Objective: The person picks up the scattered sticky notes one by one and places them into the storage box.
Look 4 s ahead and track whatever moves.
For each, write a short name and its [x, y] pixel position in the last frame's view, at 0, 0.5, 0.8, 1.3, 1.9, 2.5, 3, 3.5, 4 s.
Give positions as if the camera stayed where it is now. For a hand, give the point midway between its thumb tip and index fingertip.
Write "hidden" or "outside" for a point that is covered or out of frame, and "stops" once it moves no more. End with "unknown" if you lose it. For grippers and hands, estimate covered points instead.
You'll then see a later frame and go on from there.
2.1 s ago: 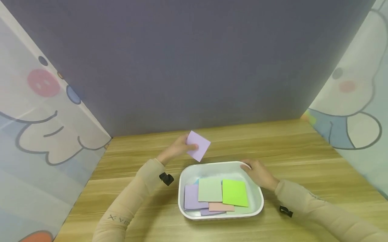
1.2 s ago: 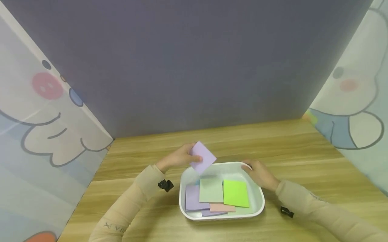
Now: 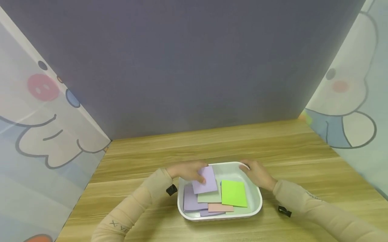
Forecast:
light purple sticky note pad: [204, 180] [203, 183] [203, 184] [203, 186] [204, 185] [203, 188] [203, 189] [203, 190] hidden
left hand: [208, 181] [207, 184] [207, 185] [207, 186] [207, 184] [207, 188] stops

